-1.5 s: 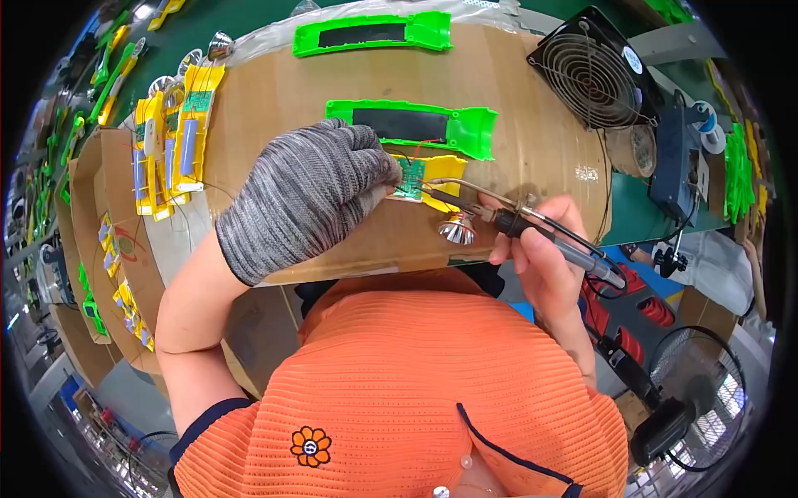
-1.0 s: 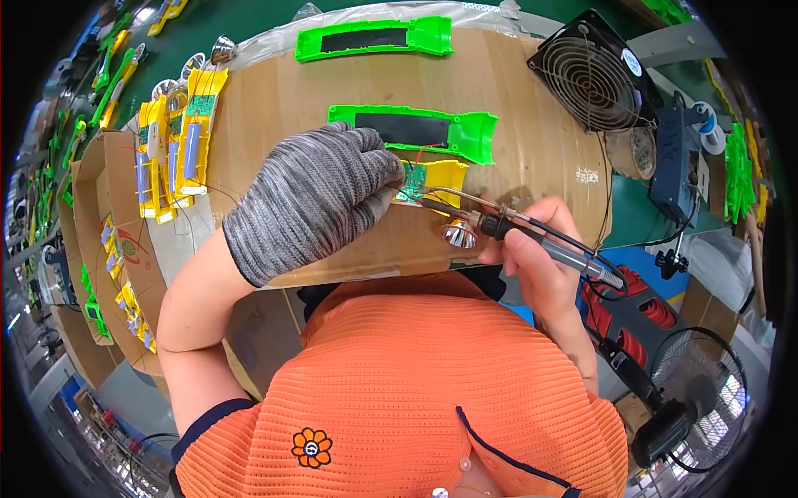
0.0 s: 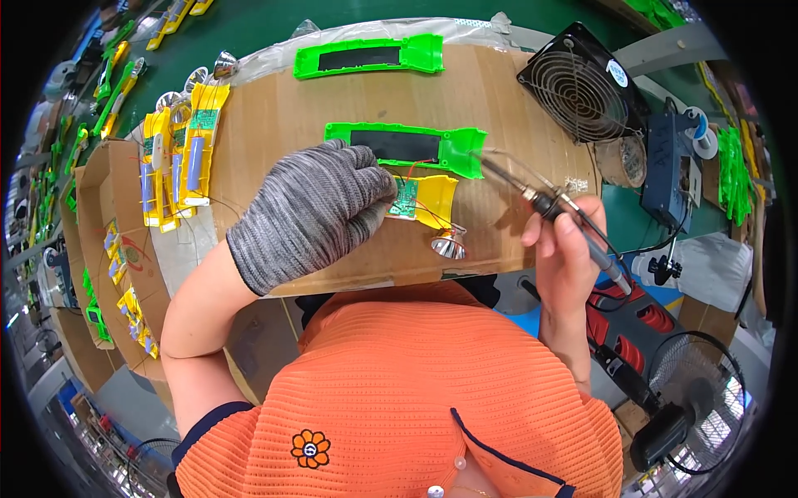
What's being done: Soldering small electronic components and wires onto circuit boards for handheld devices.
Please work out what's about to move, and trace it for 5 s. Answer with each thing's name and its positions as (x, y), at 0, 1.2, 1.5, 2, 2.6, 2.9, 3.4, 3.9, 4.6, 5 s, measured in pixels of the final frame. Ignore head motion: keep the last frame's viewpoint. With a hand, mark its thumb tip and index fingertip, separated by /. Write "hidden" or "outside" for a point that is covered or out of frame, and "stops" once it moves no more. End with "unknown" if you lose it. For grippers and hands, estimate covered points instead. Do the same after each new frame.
soldering iron: (555, 214) (575, 199) (576, 194) (579, 195) (583, 188) (579, 186) (575, 191) (576, 195) (581, 183) (579, 178)
yellow flashlight half with circuit board: (397, 197) outside (274, 11) stops
green shell with solar panel: (404, 147) outside outside stops
bunch of yellow flashlight halves: hidden outside outside outside outside (151, 33) (150, 147) (140, 165) stops
left hand: (375, 205)/(380, 192) (331, 18)/outside (362, 78)/(342, 22) outside outside (157, 56)/(144, 51) (162, 169)/(140, 169) outside (76, 145)/(71, 139) (109, 309)/(89, 257)
right hand: (562, 216)/(567, 211) (576, 201)/(579, 206) (582, 189)/(582, 205) (590, 197)/(585, 207) (596, 193)/(593, 195) (593, 192)/(590, 199) (586, 191)/(584, 202) (584, 199)/(587, 210) (600, 184)/(592, 205) (599, 182)/(588, 177)

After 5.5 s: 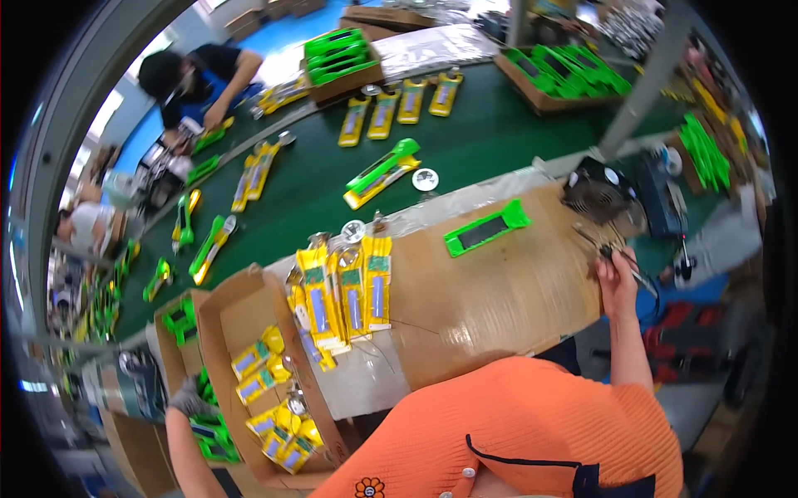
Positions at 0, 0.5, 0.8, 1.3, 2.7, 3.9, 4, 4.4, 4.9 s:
soldering iron: (611, 254) (611, 256) (616, 248) (622, 244) (622, 265) (622, 246) (621, 243) (618, 236) (619, 247)
cardboard tray of green shells: (565, 75) (565, 75) (565, 75) (565, 75) (554, 78) (403, 96) (347, 182) (196, 479) outside
green shell with solar panel: hidden hidden (173, 340) (487, 207) (503, 245) stops
green shell with solar panel: hidden hidden (173, 342) (494, 202) (536, 240) stops
green shell with solar panel: hidden hidden (174, 345) (494, 211) (508, 268) stops
green shell with solar panel: hidden hidden (176, 348) (499, 221) (538, 289) stops
left hand: (216, 415)/(196, 374) (206, 383)/(195, 368) (193, 362)/(176, 354) (472, 255)/(462, 211) (484, 58)/(473, 79) (297, 132)/(304, 114) (223, 227)/(225, 190) outside outside
right hand: (615, 254)/(620, 262) (615, 255)/(617, 260) (624, 248)/(627, 257) (630, 243)/(630, 254) (626, 265)/(626, 267) (629, 246)/(629, 257) (628, 243)/(628, 255) (625, 236)/(627, 252) (627, 245)/(627, 241)

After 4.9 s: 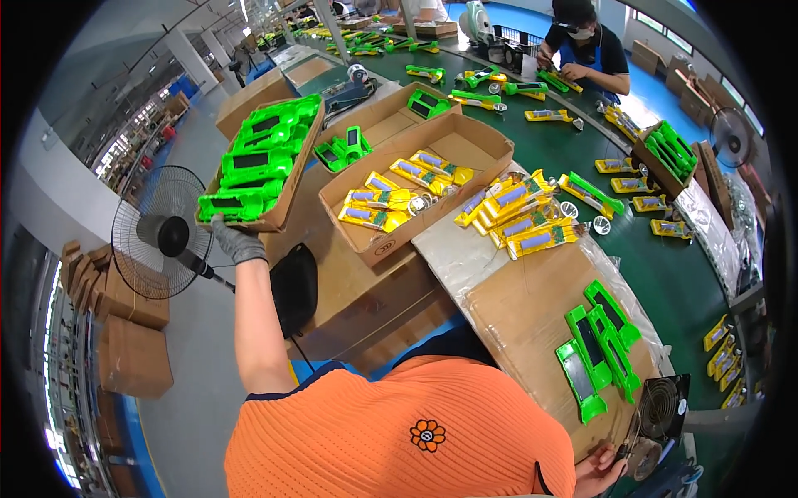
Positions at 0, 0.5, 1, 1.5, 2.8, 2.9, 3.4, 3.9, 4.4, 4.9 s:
cardboard tray of green shells: (264, 162) (259, 190) (282, 209) (287, 214) (298, 209) stops
left hand: (217, 211)/(220, 199) (227, 244)/(231, 235) (259, 241)/(263, 235) (287, 243)/(295, 240) (602, 339)/(609, 335) (563, 380)/(582, 374) (572, 346)/(588, 342) (572, 331)/(589, 331) (551, 371)/(574, 367) (561, 353)/(585, 359)
right hand: (625, 461)/(628, 458) (624, 464)/(612, 473) (618, 470)/(618, 468) (617, 469)/(614, 471) (614, 471)/(612, 471) (615, 469)/(613, 469) (620, 451)/(620, 450) stops

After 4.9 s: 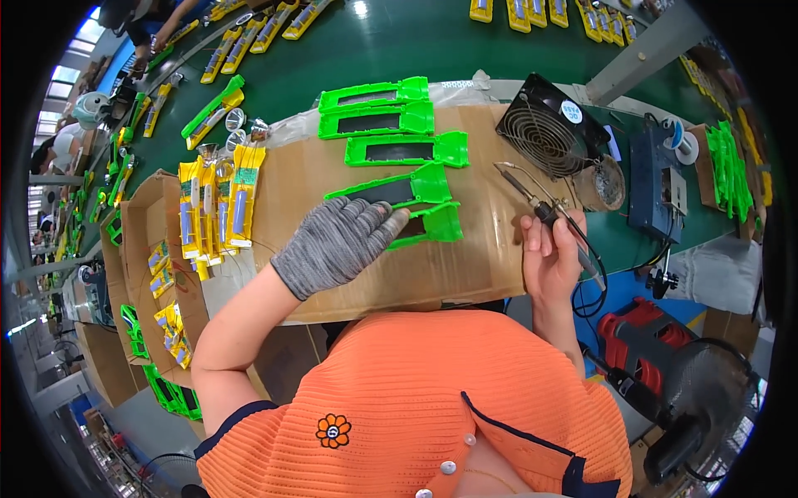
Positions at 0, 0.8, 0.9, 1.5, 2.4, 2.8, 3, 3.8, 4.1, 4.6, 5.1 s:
soldering iron: (552, 220) (554, 225) (553, 224) (532, 215) (474, 282) (461, 276) (459, 272) (448, 275) (444, 276) (449, 275) (512, 245)
yellow flashlight half with circuit board: (221, 55) (217, 59) (218, 58) (358, 276) (366, 260) (371, 262) stops
left hand: (377, 238)/(402, 211) (237, 53)/(234, 52) (234, 54)/(231, 52) (324, 290)/(317, 265) (341, 262)/(340, 249) (360, 273)/(357, 260) (352, 271)/(350, 264) (352, 269)/(352, 262) stops
right hand: (561, 223)/(563, 221) (563, 227)/(565, 231) (562, 225)/(564, 228) (545, 217)/(542, 215) (481, 280)/(491, 270) (469, 274)/(479, 266) (464, 273)/(475, 262) unknown

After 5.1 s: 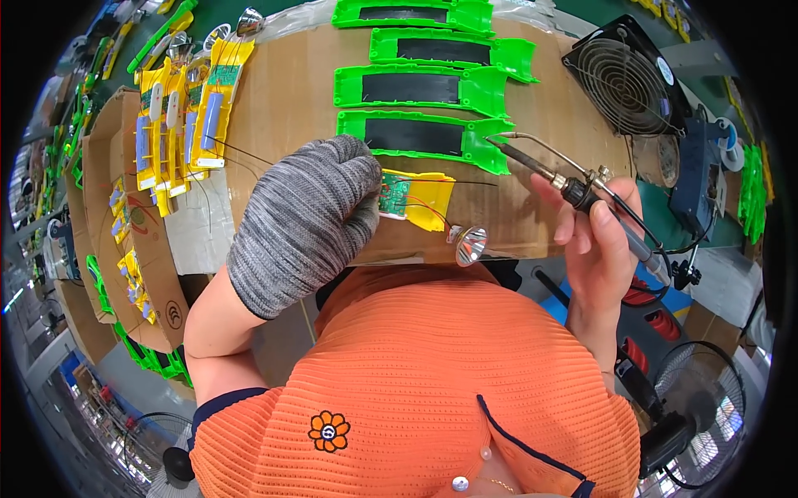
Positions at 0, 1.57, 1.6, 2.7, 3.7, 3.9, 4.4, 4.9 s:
soldering iron: (583, 199) (521, 172) (521, 171) (560, 176) (590, 191) (577, 196) (572, 187) (592, 185)
yellow flashlight half with circuit board: (380, 194) (399, 203) stops
left hand: (367, 200)/(370, 186) (384, 143)/(393, 134) (384, 143)/(393, 134) (388, 140)/(394, 132) (446, 168)/(453, 153) stops
right hand: (599, 204)/(599, 198) (513, 171)/(528, 163) (513, 170)/(528, 163) (571, 177)/(578, 168) (598, 190)/(601, 179) (577, 198)/(588, 192) (565, 189)/(576, 184) (588, 185)/(595, 179)

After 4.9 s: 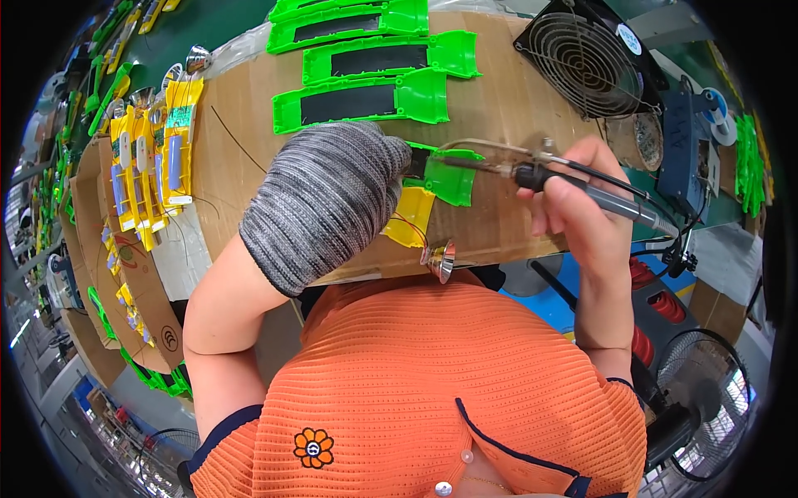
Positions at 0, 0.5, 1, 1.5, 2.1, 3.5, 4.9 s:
soldering iron: (551, 182) (541, 172) (549, 194) (502, 233) (482, 238) (576, 177) (588, 173)
green shell with solar panel: (391, 163) (390, 155) (366, 138) (366, 138) (366, 138) (368, 161) (178, 4)
yellow flashlight half with circuit board: (383, 214) (383, 214) (383, 214) (361, 181) (363, 181) (341, 194) (181, 24)
left hand: (392, 175)/(393, 164) (394, 168)/(394, 155) (283, 189)/(259, 208) (328, 221)/(331, 204) (334, 212)/(338, 196) (310, 187)/(341, 139) outside
right hand: (546, 183)/(555, 175) (557, 168)/(550, 172) (564, 194)/(561, 192) (513, 235)/(521, 216) (476, 242)/(494, 229) (585, 178)/(585, 180) (597, 176)/(596, 174)

